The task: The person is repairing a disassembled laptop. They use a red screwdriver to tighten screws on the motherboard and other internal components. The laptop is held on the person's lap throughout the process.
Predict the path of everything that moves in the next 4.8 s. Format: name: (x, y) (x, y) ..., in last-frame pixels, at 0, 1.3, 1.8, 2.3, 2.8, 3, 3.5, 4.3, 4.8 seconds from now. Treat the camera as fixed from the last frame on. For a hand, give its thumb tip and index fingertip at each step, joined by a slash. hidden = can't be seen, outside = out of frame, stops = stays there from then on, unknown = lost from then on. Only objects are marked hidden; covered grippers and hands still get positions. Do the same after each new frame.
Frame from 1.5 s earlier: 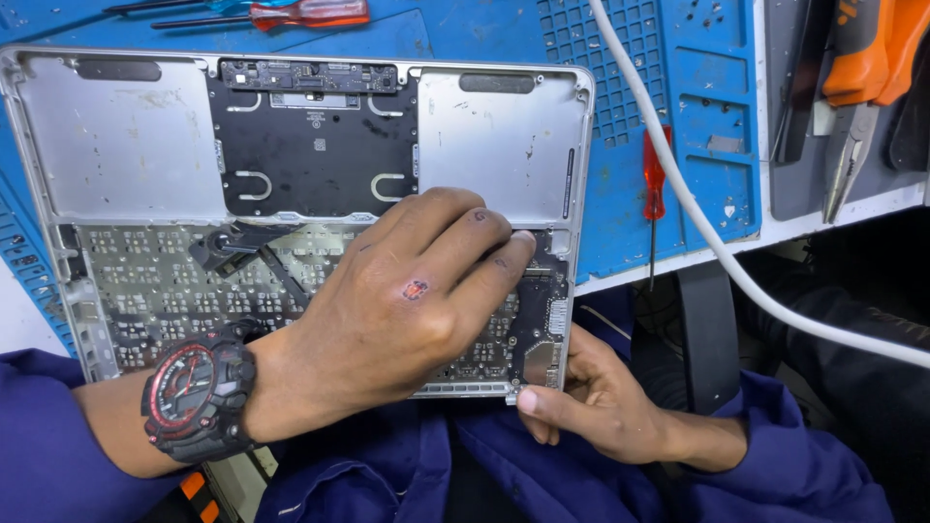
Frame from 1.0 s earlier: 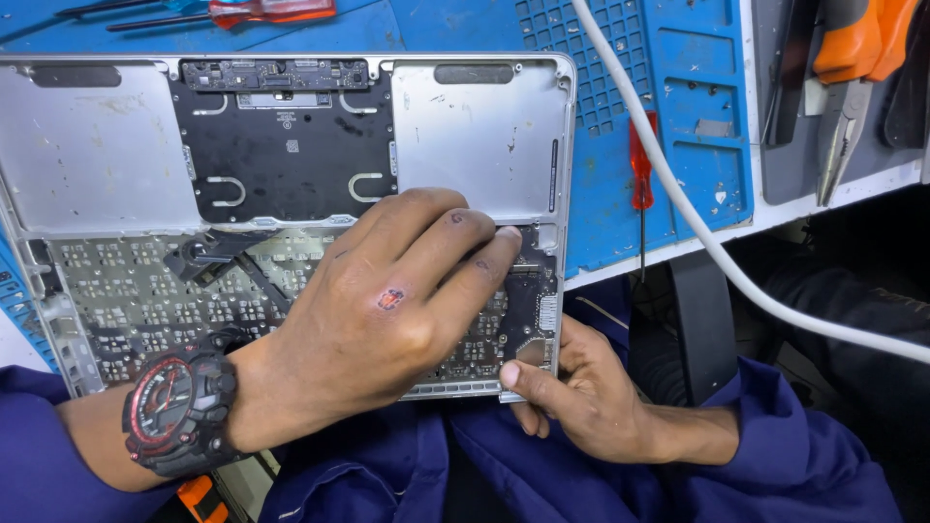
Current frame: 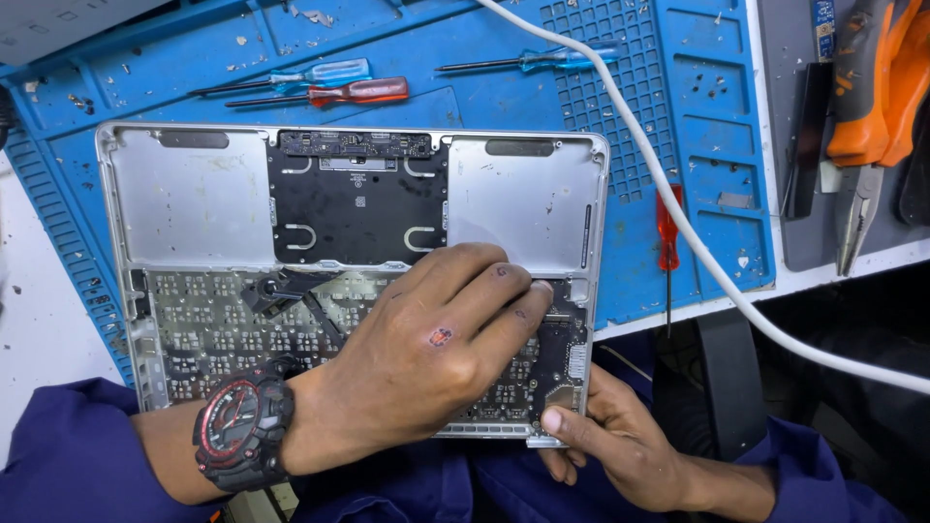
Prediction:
silver laptop top case: (356, 279) (350, 275) (353, 275) (348, 277) (346, 280) (341, 281) (340, 281) (336, 275) (327, 279)
left hand: (526, 301)/(537, 291) (532, 307)/(562, 286) (536, 302)/(551, 293) (536, 302)/(543, 294) (528, 302)/(529, 297) (529, 293)/(523, 303) (515, 295)/(503, 308) (515, 293)/(506, 299) (466, 413)/(498, 373)
right hand: (544, 412)/(546, 417) (550, 405)/(542, 407) (542, 403)/(546, 413) (539, 438)/(555, 426) (547, 449)/(562, 389) (554, 457)/(615, 415) (522, 450)/(554, 403) (548, 458)/(565, 397) (568, 441)/(585, 421)

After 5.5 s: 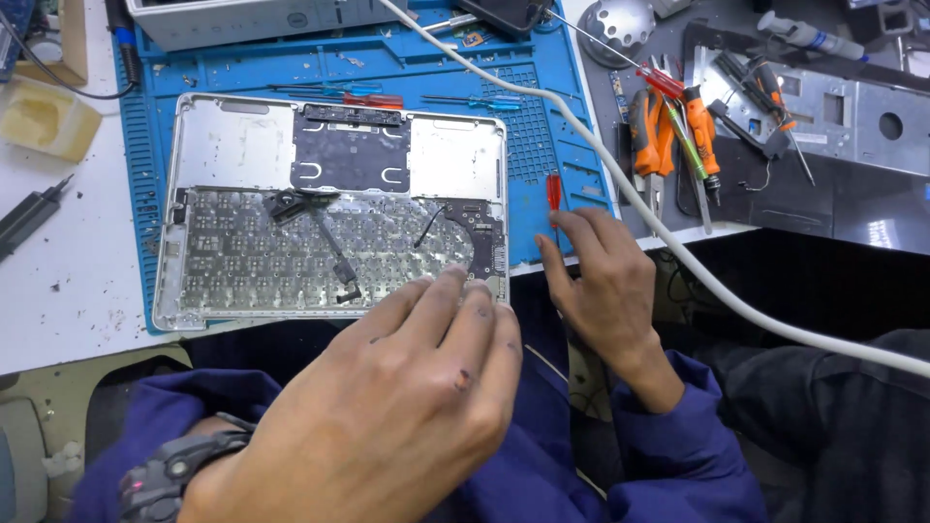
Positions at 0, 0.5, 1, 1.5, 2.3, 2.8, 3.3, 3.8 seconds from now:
red-handled screwdriver with black shaft: (554, 200) (566, 216) (576, 283) (579, 281) (546, 259) (546, 257) (542, 250) (537, 251)
left hand: (489, 372)/(506, 306) (479, 302)/(463, 276) (451, 273)/(462, 273) (452, 271)/(462, 274) (454, 276)/(467, 277) stops
right hand: (543, 233)/(552, 218) (570, 207)/(564, 174) (555, 246)/(560, 237) (551, 240)/(567, 228) (513, 225)/(525, 191) (517, 220)/(527, 188) (511, 216)/(520, 181) (506, 218)/(515, 182)

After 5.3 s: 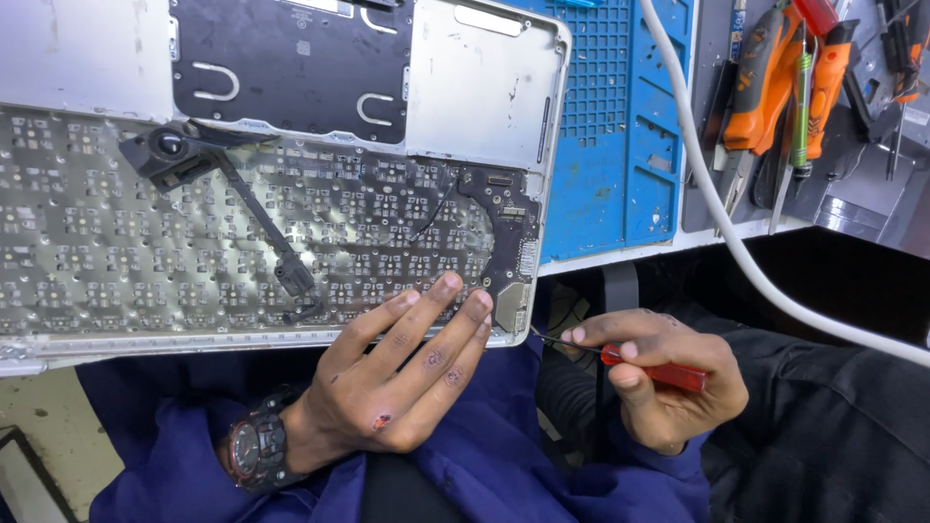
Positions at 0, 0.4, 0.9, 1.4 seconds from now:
red-handled screwdriver with black shaft: (625, 363) (626, 346) (578, 314) (571, 308)
right hand: (620, 366)/(640, 349) (618, 341)/(631, 333) (551, 314)/(544, 269) (540, 315)/(542, 289)

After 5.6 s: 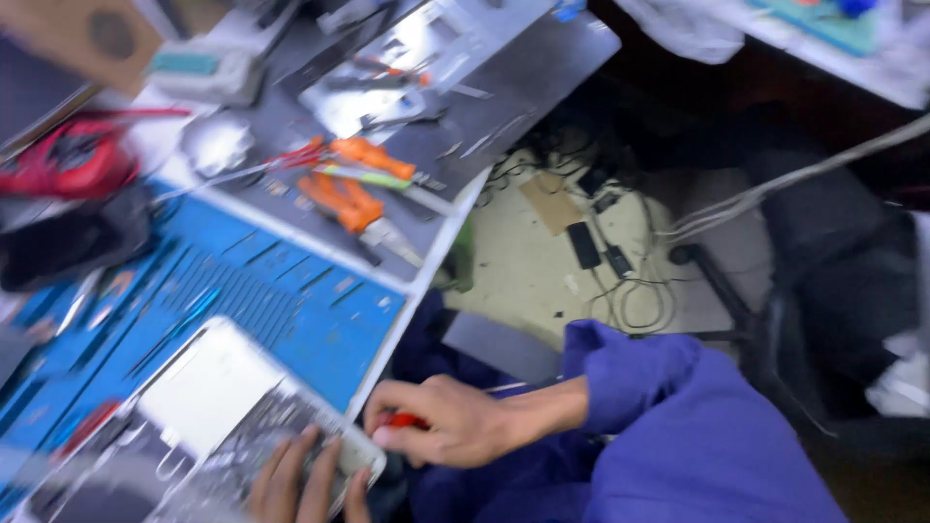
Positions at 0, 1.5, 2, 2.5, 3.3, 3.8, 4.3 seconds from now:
red-handled screwdriver with black shaft: (403, 421) (380, 414) (377, 417) (381, 419) hidden hidden (397, 377)
left hand: (357, 466)/(337, 442) (332, 477)/(298, 446) (324, 460)/(303, 447) (333, 464)/(288, 441) (342, 478)/(314, 436) (381, 381)/(328, 347) (343, 462)/(301, 424)
right hand: (377, 441)/(377, 436) (359, 437)/(371, 449) stops

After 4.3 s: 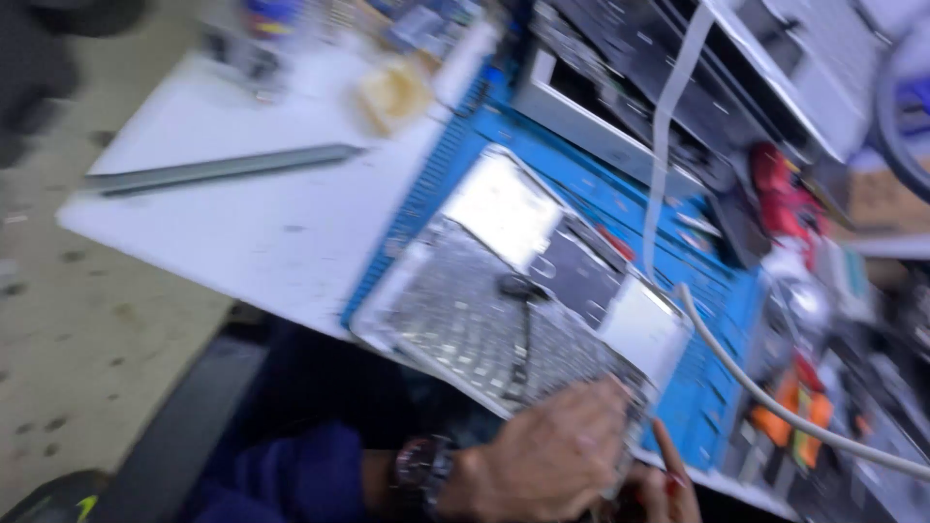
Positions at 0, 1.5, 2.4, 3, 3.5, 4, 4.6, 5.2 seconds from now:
red-handled screwdriver with black shaft: (673, 484) (673, 454) (641, 482) (627, 486) (633, 483) (629, 465) stops
silver laptop top case: (530, 320) (530, 320) (530, 289) (534, 289) (527, 291) (529, 294) (513, 297) (513, 296)
left hand: (610, 459)/(630, 411) (632, 451)/(642, 399) (613, 408)/(636, 395) (644, 402)/(650, 385) (638, 400)/(637, 387) (643, 390)/(640, 389) (624, 409)/(628, 388) (628, 405)/(629, 387)
right hand: (654, 478)/(662, 430) (661, 449)/(651, 394) (610, 467)/(625, 439) (609, 472)/(614, 432) (600, 470)/(615, 430) (616, 460)/(613, 435) (604, 463)/(604, 436) (607, 456)/(608, 433)

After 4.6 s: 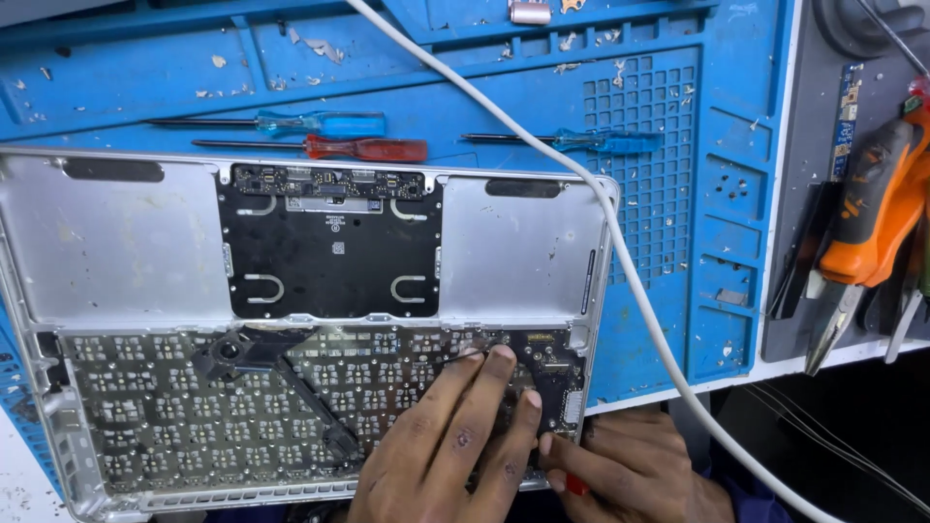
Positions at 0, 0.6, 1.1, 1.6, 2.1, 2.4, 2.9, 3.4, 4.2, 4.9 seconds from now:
red-handled screwdriver with black shaft: (575, 484) (572, 485) (717, 491) (900, 394) outside (899, 377) (846, 315) (814, 297) outside outside
left hand: (532, 440)/(539, 395) (529, 445)/(537, 399) (522, 458)/(533, 428) (521, 458)/(528, 418) (522, 463)/(524, 421) (519, 458)/(528, 420) (518, 463)/(527, 422) (515, 464)/(527, 424) outside outside
right hand: (554, 471)/(545, 439) (554, 467)/(544, 441) (691, 484)/(715, 452) outside outside (863, 332)/(905, 345) (827, 307)/(849, 290) (805, 297)/(820, 275) outside outside

